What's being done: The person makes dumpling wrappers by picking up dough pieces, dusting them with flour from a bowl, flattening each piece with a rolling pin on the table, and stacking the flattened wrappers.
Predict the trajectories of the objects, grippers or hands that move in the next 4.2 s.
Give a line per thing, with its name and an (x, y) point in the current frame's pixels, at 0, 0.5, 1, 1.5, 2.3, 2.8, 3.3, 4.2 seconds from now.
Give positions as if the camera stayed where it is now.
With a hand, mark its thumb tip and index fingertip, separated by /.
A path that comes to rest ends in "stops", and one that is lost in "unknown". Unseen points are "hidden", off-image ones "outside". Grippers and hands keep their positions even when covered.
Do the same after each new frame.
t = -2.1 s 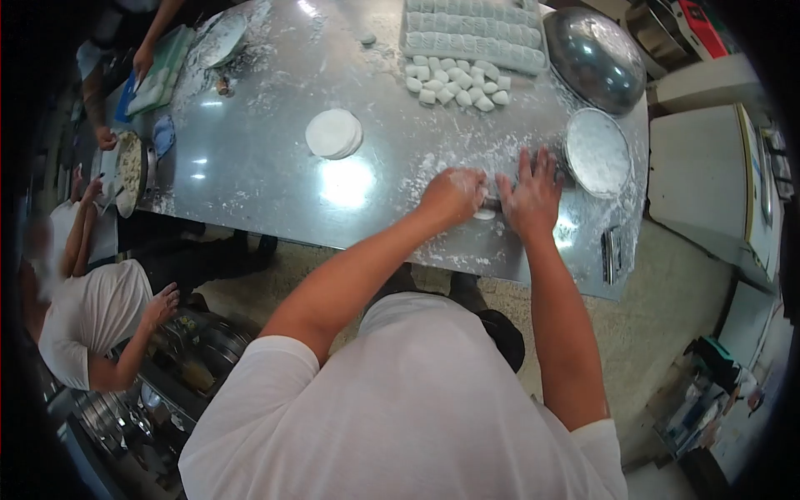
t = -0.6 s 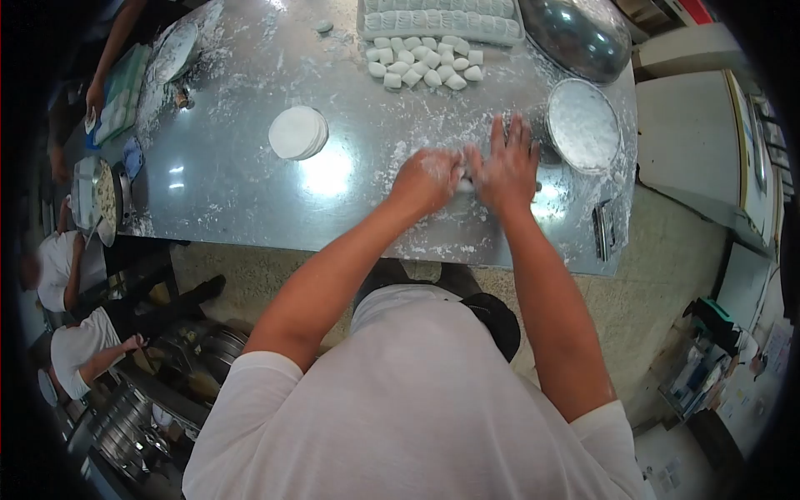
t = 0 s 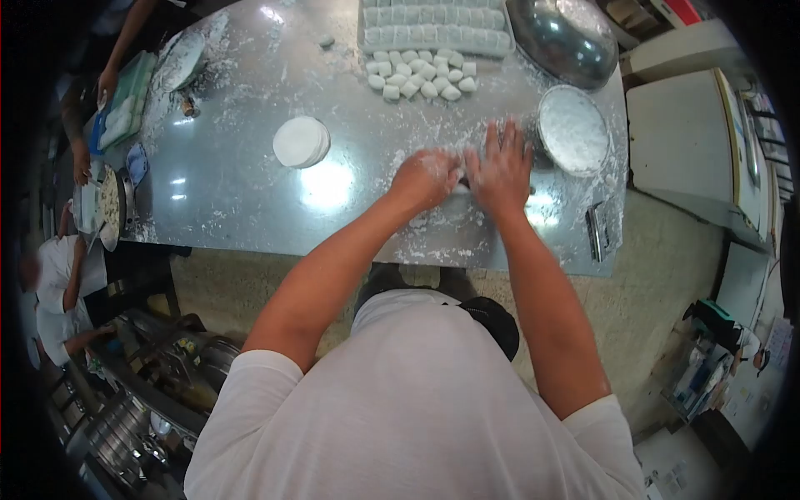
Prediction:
dark wooden rolling pin: (479, 189) (477, 190) (475, 191) (473, 194) (470, 208) (471, 201) (471, 210) (467, 236)
white dough piece: (460, 180) (457, 179) (454, 178) (453, 180) (447, 191) (448, 186) (446, 189) (438, 204)
left hand: (454, 164)/(454, 151) (453, 173)/(451, 162) (450, 169)/(448, 153) (450, 168)/(448, 154) (437, 183)/(437, 169) (435, 183)/(437, 173) (433, 192)/(434, 183) (424, 186)/(429, 179)
right hand: (469, 148)/(497, 121) (472, 154)/(498, 126) (469, 158)/(495, 130) (467, 165)/(492, 135) (462, 177)/(485, 145) (464, 174)/(487, 143) (464, 177)/(487, 146) (466, 229)/(483, 197)

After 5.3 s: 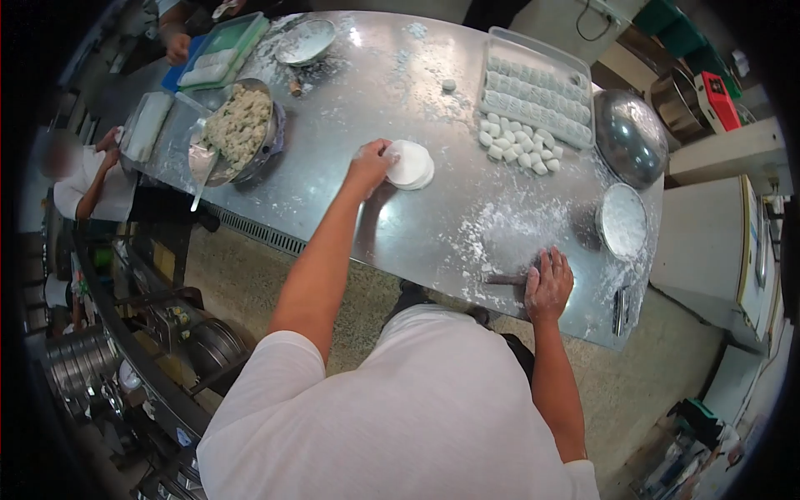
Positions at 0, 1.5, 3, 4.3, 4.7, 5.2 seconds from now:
stack of round wrappers: (414, 171) (416, 182) (193, 136) stops
white dough piece: (405, 161) (413, 179) hidden hidden hidden hidden
white dough piece: hidden hidden hidden (612, 210) (607, 218) (616, 227)
left hand: (398, 150)/(398, 148) (412, 178)/(403, 157) (475, 206)/(479, 186) (606, 209)/(607, 208) (598, 224)/(599, 221) (603, 229)/(605, 227)
right hand: (533, 265)/(544, 247) (534, 265)/(543, 248) (534, 265)/(549, 249) (531, 280)/(542, 263) stops

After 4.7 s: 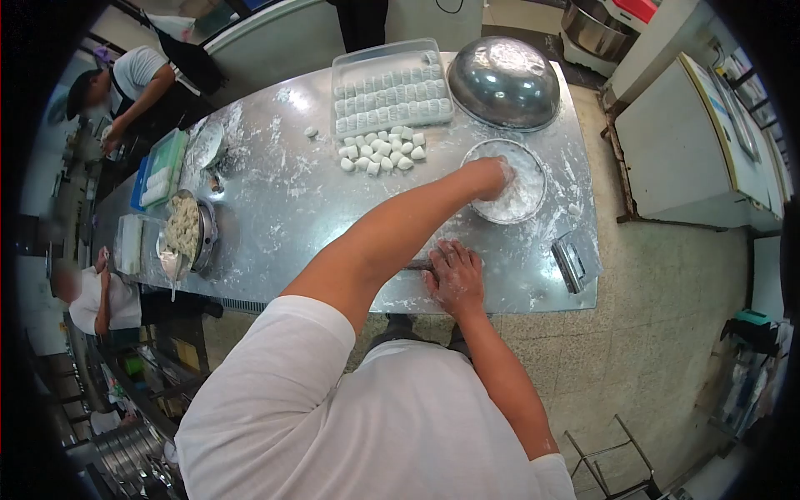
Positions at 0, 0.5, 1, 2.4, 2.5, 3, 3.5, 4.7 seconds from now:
dark wooden rolling pin: (429, 265) (431, 273) (424, 264) (430, 258) (427, 278) (430, 277) (429, 275) (414, 234)
white dough piece: (506, 174) (512, 179) (388, 231) (400, 253) (398, 260) (399, 258) (399, 257) (397, 237)
left hand: (496, 185)/(500, 182) (495, 188)/(501, 184) (392, 232)/(392, 220) (394, 246)/(395, 237) (391, 249)/(391, 241) (393, 251)/(390, 244) (390, 244)/(387, 241) (388, 233)/(391, 224)
right hand: (430, 270)/(434, 250) (428, 268)/(433, 247) (430, 270)/(434, 252) (420, 248)/(434, 217) (420, 274)/(436, 242) (420, 271)/(437, 238) (420, 273)/(437, 242) (403, 211)/(422, 181)

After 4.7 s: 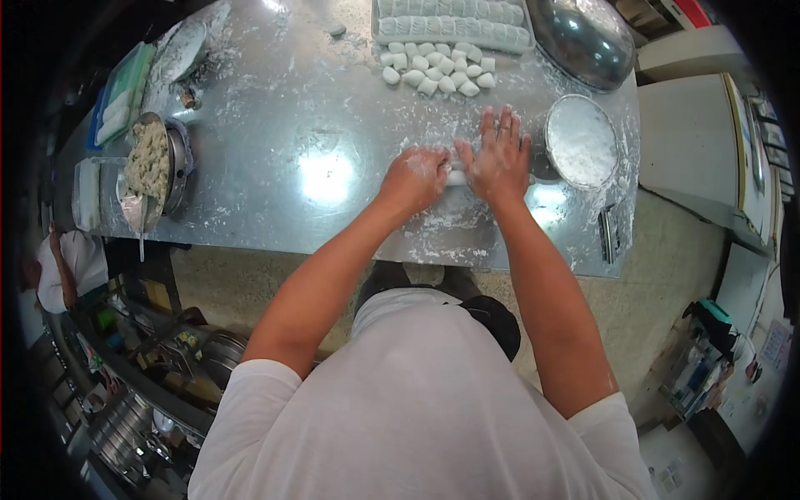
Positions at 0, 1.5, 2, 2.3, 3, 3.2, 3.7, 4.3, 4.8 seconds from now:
dark wooden rolling pin: (472, 176) (465, 201) (464, 201) (467, 213) (460, 208) (459, 184) (463, 209) (462, 207) (473, 196)
white dough piece: (454, 176) (442, 188) (439, 184) (437, 188) (433, 187) (437, 171) (363, 139) (326, 114) (326, 114)
white dough piece: (336, 29) (336, 29) (336, 29) (336, 29) (336, 29) (336, 29) (336, 29) (347, 30) (568, 145)
left hand: (444, 170)/(445, 159) (429, 185)/(428, 177) (422, 182)/(421, 173) (427, 167)/(425, 158) (414, 185)/(418, 175) (425, 166)/(421, 152) (352, 127)/(351, 115) (354, 25)/(351, 21) (574, 140)/(577, 137)
right hand: (462, 146)/(491, 116) (460, 172)/(483, 142) (458, 179)/(481, 144) (464, 209)/(485, 175) (460, 193)/(477, 158) (455, 155)/(477, 122) (468, 209)/(482, 184) (466, 211)/(483, 184) (477, 199)/(489, 184)

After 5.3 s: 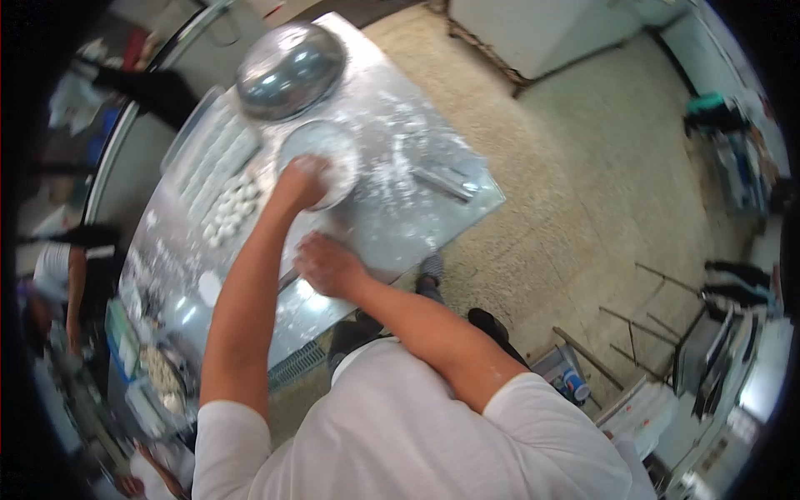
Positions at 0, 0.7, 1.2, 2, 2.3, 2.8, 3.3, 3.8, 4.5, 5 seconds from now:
dark wooden rolling pin: (298, 272) (299, 284) (297, 284) (298, 284) (311, 293) (295, 276) (288, 271) (288, 271) (309, 293) (312, 297)
white dough piece: (320, 171) (270, 272) (266, 271) (260, 269) (269, 268) (283, 276) (276, 271) (275, 272) (283, 289) (285, 288)
left hand: (319, 173)/(322, 157) (269, 275)/(267, 259) (283, 248)/(274, 221) (257, 272)/(257, 262) (268, 276)/(270, 266) (270, 275)/(269, 268) (266, 273)/(267, 268) (260, 271)/(259, 266) (264, 291)/(265, 287) (267, 292)/(267, 288)
right hand: (303, 269)/(302, 259) (308, 280)/(299, 267) (306, 279)/(298, 265) (306, 283)/(297, 267) (316, 296)/(308, 274) (284, 269)/(276, 237) (271, 260)/(264, 227) (272, 261)/(267, 226) (302, 292)/(298, 259) (304, 292)/(297, 262)

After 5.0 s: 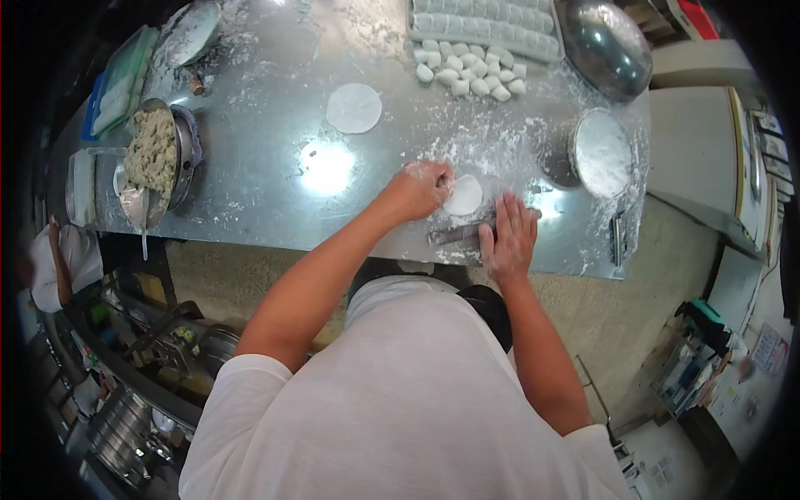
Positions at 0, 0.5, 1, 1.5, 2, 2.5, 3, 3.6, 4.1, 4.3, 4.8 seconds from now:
dark wooden rolling pin: (484, 229) (482, 226) (479, 226) (477, 230) (475, 223) (473, 223) (470, 209) (501, 211) (521, 203) (522, 205) (532, 211)
white dough piece: (462, 195) (457, 198) (455, 197) (451, 195) (449, 191) (445, 189) (439, 181) (353, 108) stops
white dough piece: hidden hidden hidden hidden hidden hidden hidden (424, 73) (428, 75) (455, 73) (592, 159)
left hand: (448, 184)/(442, 177) (445, 186)/(444, 179) (437, 183)/(437, 174) (436, 177)/(435, 169) (437, 169)/(437, 162) (432, 165)/(431, 158) (423, 167)/(419, 159) (311, 73)/(310, 63) (437, 77)/(430, 62) (479, 80)/(466, 69) (591, 164)/(591, 159)
right hand: (478, 216)/(498, 187) (480, 222)/(505, 193) (477, 216)/(501, 188) (473, 219)/(497, 188) (470, 218)/(495, 187) (467, 218)/(488, 188) (467, 215)/(477, 186) (515, 218)/(522, 203) (532, 214)/(539, 199) stops

